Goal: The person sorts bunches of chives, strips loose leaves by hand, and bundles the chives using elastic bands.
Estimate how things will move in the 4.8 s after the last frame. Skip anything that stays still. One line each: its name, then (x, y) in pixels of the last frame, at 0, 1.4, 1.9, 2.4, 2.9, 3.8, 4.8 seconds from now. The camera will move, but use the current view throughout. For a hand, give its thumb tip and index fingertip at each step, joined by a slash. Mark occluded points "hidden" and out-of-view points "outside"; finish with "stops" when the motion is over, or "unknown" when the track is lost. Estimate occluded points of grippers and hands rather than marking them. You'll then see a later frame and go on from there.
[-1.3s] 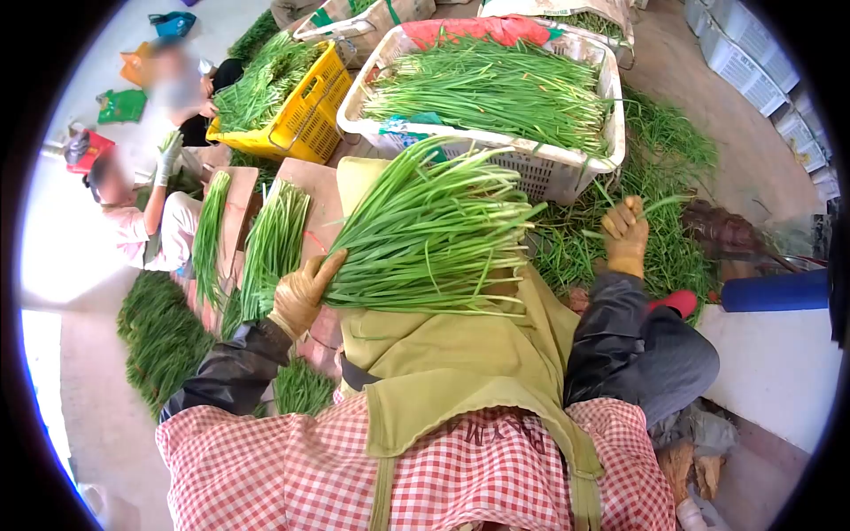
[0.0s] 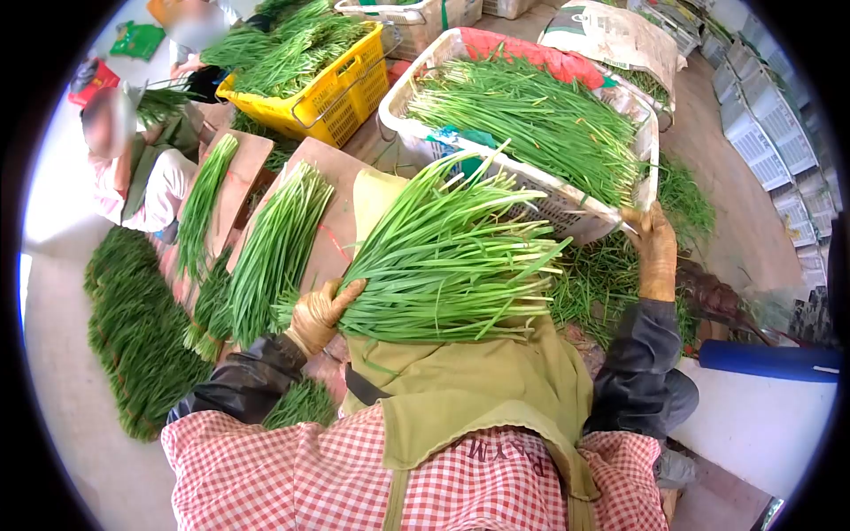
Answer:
bunch of green chives: (445, 259) (445, 261) (444, 262) (446, 260) (444, 258) (423, 250) (431, 245)
left hand: (339, 311)/(361, 280) (340, 302)/(364, 271) (346, 308)/(365, 274) (349, 309)/(367, 273) (343, 308)/(365, 274) (367, 322)/(349, 276) (352, 297)/(358, 271)
right hand: (622, 219)/(631, 223) (665, 273)/(664, 275) (528, 216)/(519, 222) (515, 214)/(535, 229) (647, 256)/(650, 256) (477, 275)/(474, 228) (590, 259)/(596, 221)

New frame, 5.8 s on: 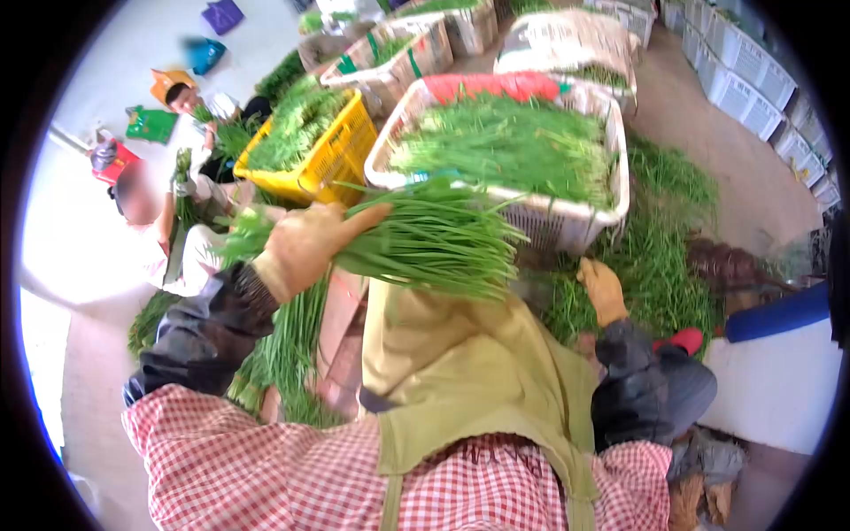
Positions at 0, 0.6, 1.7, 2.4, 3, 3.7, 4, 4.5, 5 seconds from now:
bunch of green chives: (425, 242) (405, 279) (418, 282) (417, 283) (414, 286) (483, 119) (465, 258) (448, 318) (464, 310)
left hand: (332, 239)/(380, 210) (320, 326)/(345, 303) (328, 335)/(347, 307) (326, 335)/(345, 308) (321, 331)/(343, 304) (397, 59)/(449, 41) (314, 304)/(362, 254) (356, 232)/(362, 209) (462, 250)/(465, 248)
right hand: (585, 262)/(583, 274) (479, 256)/(491, 248) (537, 239)/(544, 248) (594, 233)/(592, 240) (465, 227)/(467, 223) (468, 306)/(451, 315) (519, 220)/(480, 208) (554, 218)/(504, 201) (550, 223)/(512, 212)

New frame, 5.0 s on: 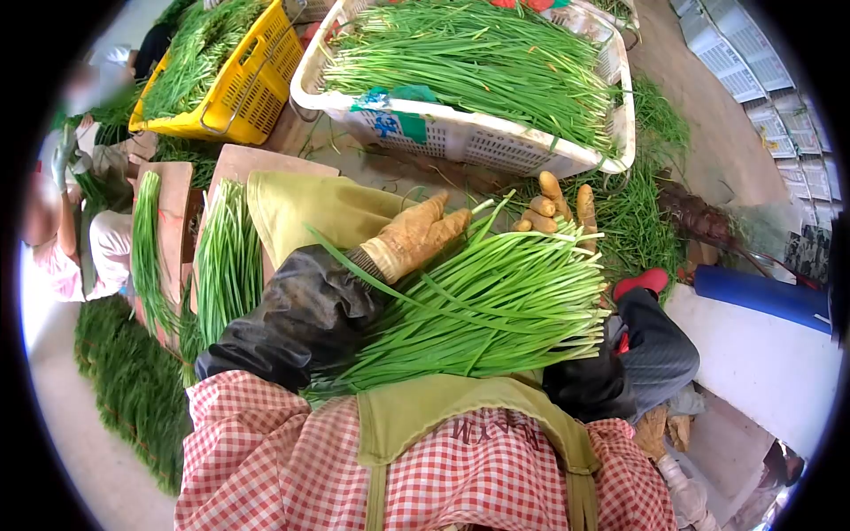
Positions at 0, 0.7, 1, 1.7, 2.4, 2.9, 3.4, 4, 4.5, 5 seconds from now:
bunch of green chives: (478, 305) (496, 321) (512, 316) (518, 338) (502, 324) (490, 329) (624, 242) (522, 461) (499, 353) (488, 296)
left hand: (461, 216)/(455, 203) (488, 210)/(492, 215) (530, 216)/(550, 234) (554, 303)/(551, 304) (519, 270)/(510, 257) (531, 268)/(533, 263) (435, 306)/(424, 287) unknown
right hand: (586, 194)/(546, 177) (587, 191)/(561, 168) (605, 195)/(564, 168) (628, 303)/(598, 245) (577, 250)/(555, 225) (579, 233)/(551, 224) (781, 225)/(780, 207) unknown

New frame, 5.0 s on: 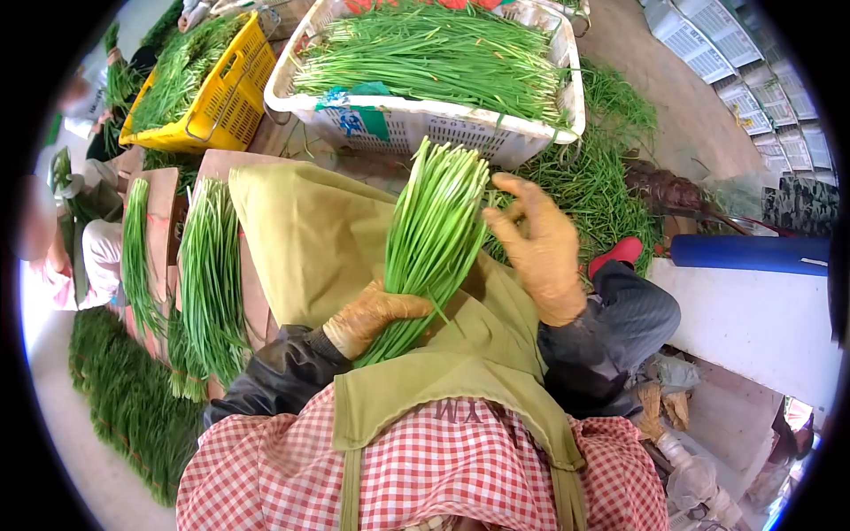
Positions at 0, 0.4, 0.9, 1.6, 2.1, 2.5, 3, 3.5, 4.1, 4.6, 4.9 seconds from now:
bunch of green chives: (429, 246) (422, 238) (438, 251) (225, 313) (256, 328) (257, 305) (186, 314) (200, 295) (259, 274) (208, 301) (221, 269)
small bunch of green chives: hidden hidden hidden hidden hidden hidden (297, 265) (527, 147) (502, 117) stops
left hand: (430, 306)/(437, 293) (414, 291)/(426, 282) (407, 323)/(433, 297) (229, 354)/(253, 326) (227, 268)/(256, 244) (229, 260)/(245, 246) (141, 269)/(157, 250) (176, 257)/(200, 237) (264, 203)/(301, 200) (198, 327)/(234, 303) (222, 298)/(214, 280)
right hand: (493, 209)/(502, 189) (525, 294)/(515, 297) (533, 182)/(462, 159) (217, 202)/(217, 193) (212, 242)/(216, 228) (242, 230)/(249, 230) (266, 136)/(266, 158) (504, 23)/(508, 34) (242, 174)/(252, 161) (194, 196)/(198, 197) (215, 192)/(217, 197)

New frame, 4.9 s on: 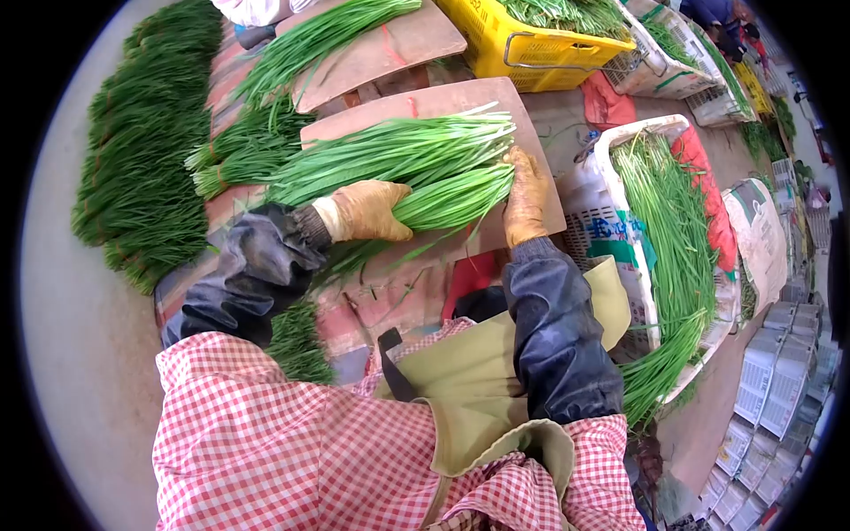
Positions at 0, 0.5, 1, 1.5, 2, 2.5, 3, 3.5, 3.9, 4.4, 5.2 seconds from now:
bunch of green chives: (432, 208) (402, 198) (408, 173) (405, 172) (406, 174) (403, 173) (408, 169) (413, 162) (417, 165) (417, 161) (427, 166)
left hand: (407, 238)/(405, 200) (433, 126)/(396, 87) (429, 178)/(420, 110) (428, 175)/(419, 111) (429, 179)/(418, 113) (432, 166)/(420, 116) (432, 169)/(420, 114) (423, 186)/(420, 112) (421, 177)/(420, 113) (423, 170)/(425, 117) (423, 186)/(422, 111)
right hand: (513, 151)/(507, 156) (506, 133)/(497, 133) (505, 126)/(496, 132) (487, 151)/(483, 129) (571, 133)/(573, 130) (651, 243)/(651, 237) (451, 190)/(444, 202) (469, 168)/(464, 176) (509, 178)/(515, 171) (496, 160)/(491, 159) (517, 162)/(508, 165)

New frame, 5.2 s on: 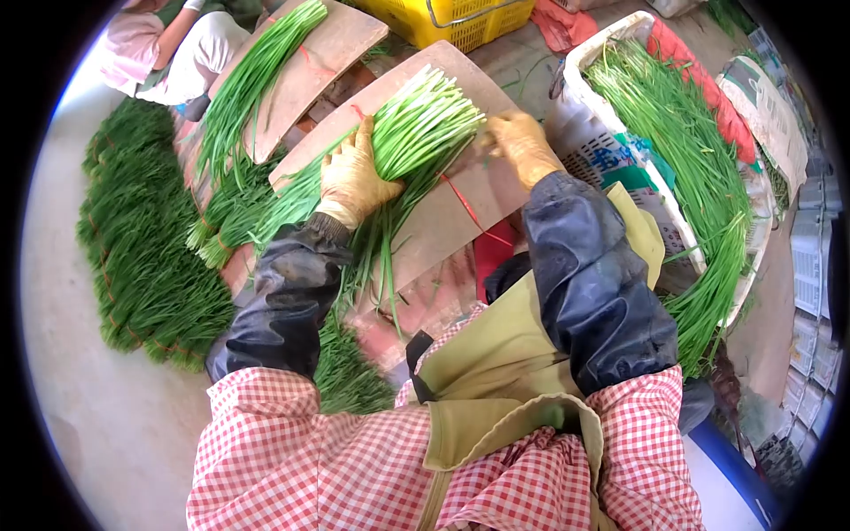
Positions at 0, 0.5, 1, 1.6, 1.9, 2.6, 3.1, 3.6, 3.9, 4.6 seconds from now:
bunch of green chives: (392, 166) (388, 163) (378, 175) (338, 190) (350, 185) (358, 197) (382, 186) (385, 180) (378, 187) (370, 187)
red elastic band: (462, 202) (462, 202) (454, 187) (354, 116) (357, 120) (360, 124) (377, 116) (385, 112) (388, 114) hidden
left hand: (397, 187)/(363, 115) (395, 184)/(364, 117) (394, 181)/(357, 119) (394, 178)/(358, 125) (392, 185)/(362, 130) (383, 144)/(379, 148) (376, 117)/(369, 128) (381, 118)/(374, 124) (385, 124)/(379, 124) (377, 117)/(381, 118)
right hand: (483, 123)/(477, 130) (492, 106)/(491, 105) (488, 216)/(484, 214) (364, 117)/(370, 109) (380, 120)/(393, 119) (366, 132)/(369, 115) (378, 116)/(385, 94) (383, 118)/(388, 107) (384, 116)/(390, 114) (373, 121)/(379, 109)

